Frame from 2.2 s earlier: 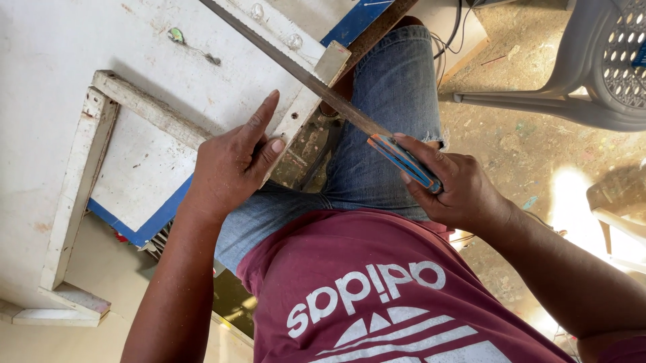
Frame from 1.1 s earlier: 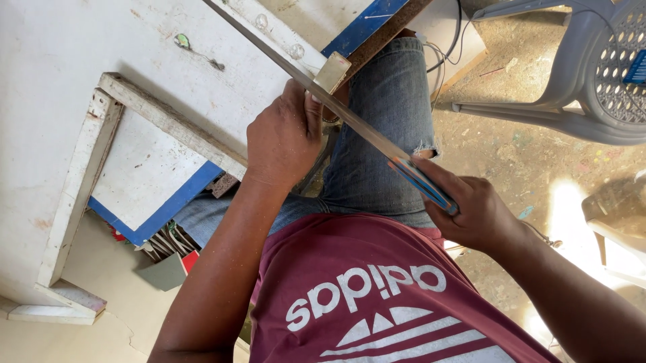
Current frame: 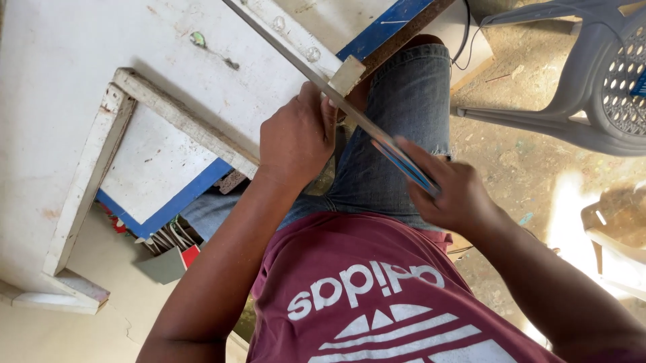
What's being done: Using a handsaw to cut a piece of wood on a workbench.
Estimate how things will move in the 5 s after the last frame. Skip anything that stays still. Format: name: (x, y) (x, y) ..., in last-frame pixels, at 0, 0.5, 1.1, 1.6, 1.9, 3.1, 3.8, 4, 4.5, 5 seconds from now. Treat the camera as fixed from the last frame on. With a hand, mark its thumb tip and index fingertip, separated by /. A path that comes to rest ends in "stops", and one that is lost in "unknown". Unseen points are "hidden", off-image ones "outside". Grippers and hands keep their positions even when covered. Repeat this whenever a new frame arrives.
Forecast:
handsaw with blue and orange handle: (331, 93) (314, 62) outside outside outside (303, 51) (330, 73) (297, 39) (339, 76) outside
short white wooden strip: (315, 112) (278, 88) outside outside (189, 3) (183, 17) stops
left hand: (330, 96)/(321, 108) (303, 65)/(290, 85) outside outside/(194, 2) outside/(201, 2) outside/(199, 26) outside/(199, 25) outside/(198, 25) outside/(195, 22) outside/(194, 19)
right hand: (412, 179)/(398, 147) (386, 147)/(370, 108) (269, 27)/outside (262, 56)/outside (268, 61)/(260, 1) (368, 149)/(378, 102) (392, 174)/(402, 131) (358, 135)/(374, 97) (400, 172)/(413, 131) (195, 12)/outside

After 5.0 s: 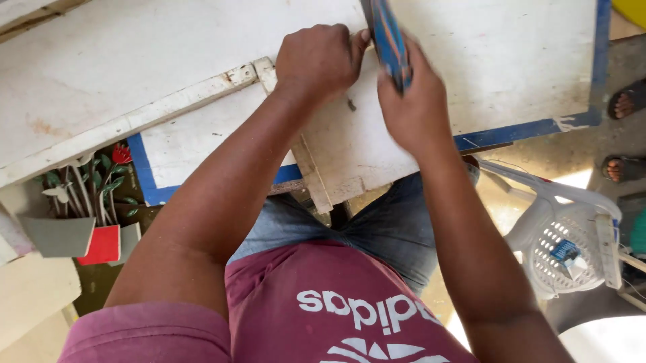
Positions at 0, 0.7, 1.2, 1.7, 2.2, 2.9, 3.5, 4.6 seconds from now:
handsaw with blue and orange handle: (376, 15) (379, 19) (398, 84) (420, 172) (381, 38) (370, 8) (373, 22) (432, 176)
right hand: (383, 70)/(397, 26) (387, 78)/(399, 39) (417, 173)/(439, 140) (447, 276)/(457, 246) (403, 134)/(414, 101) (391, 103)/(401, 89) (391, 98)/(400, 95) (460, 282)/(472, 250)

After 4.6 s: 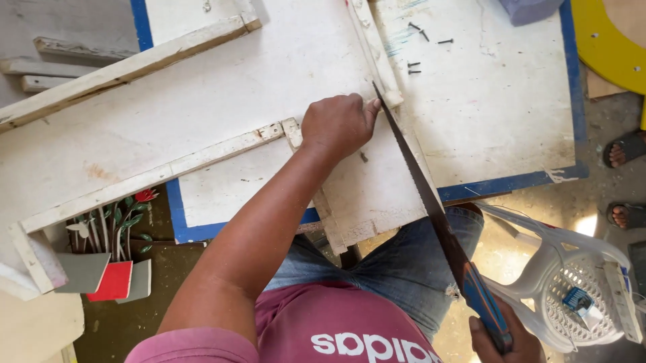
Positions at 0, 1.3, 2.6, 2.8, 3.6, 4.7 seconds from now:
handsaw with blue and orange handle: (439, 222) (423, 194) (402, 144) (438, 219) (416, 163) (420, 185)
right hand: (472, 327)/(482, 295) (453, 293)/(468, 269) (427, 228)/(439, 196) (470, 307)/(485, 288) (449, 254)/(460, 236) (450, 277)/(465, 251)

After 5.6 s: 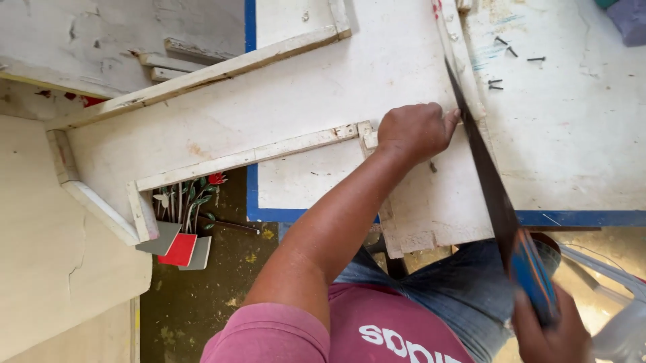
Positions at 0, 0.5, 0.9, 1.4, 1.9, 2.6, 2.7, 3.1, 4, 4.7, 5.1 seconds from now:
handsaw with blue and orange handle: (497, 202) (502, 218) (461, 76) (479, 157) (502, 232) (505, 244) (496, 203) (477, 155) (501, 233) (496, 220) (470, 118)
right hand: (518, 295)/(535, 286) (525, 315)/(539, 304) (482, 149)/(490, 128) (498, 247)/(508, 225) (519, 341)/(544, 317) (529, 342)/(545, 326) (523, 305)/(534, 290) (489, 241)/(501, 223) (522, 326)/(533, 309) (521, 321)/(533, 307) (483, 201)/(489, 193)

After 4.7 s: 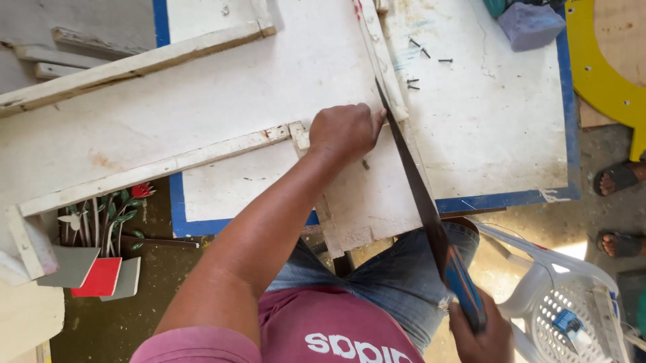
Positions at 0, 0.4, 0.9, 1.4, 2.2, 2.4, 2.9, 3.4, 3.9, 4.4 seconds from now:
handsaw with blue and orange handle: (427, 212) (397, 117) (394, 102) (430, 220) (404, 142) (393, 101) (405, 140) (428, 233) (404, 139) (390, 95)
right hand: (453, 303)/(462, 289) (414, 196)/(419, 188) (412, 172)/(416, 168) (453, 314)/(460, 301) (422, 228)/(425, 219) (406, 171)/(413, 158) (424, 225)/(431, 214) (448, 324)/(452, 308) (419, 219)/(431, 208) (404, 163)/(414, 152)

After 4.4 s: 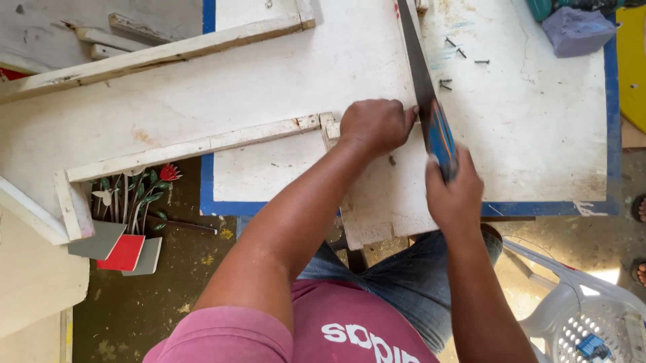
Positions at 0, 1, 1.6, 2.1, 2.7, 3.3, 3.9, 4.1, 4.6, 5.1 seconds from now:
handsaw with blue and orange handle: (424, 89) (436, 128) (442, 124) (440, 206) (419, 106) (418, 69) (419, 97) (418, 89) (424, 126) (446, 231)
left hand: (416, 107)/(394, 122) (423, 120)/(396, 133) (408, 96)/(386, 113) (414, 102)/(383, 122) stops
right hand: (432, 157)/(443, 147) (441, 210)/(451, 196) (449, 207)/(465, 183) (462, 301)/(473, 272) (435, 192)/(446, 170) (428, 155)/(436, 131) (432, 177)/(443, 158) (428, 169)/(440, 143) (432, 211)/(442, 191) (462, 324)/(477, 298)

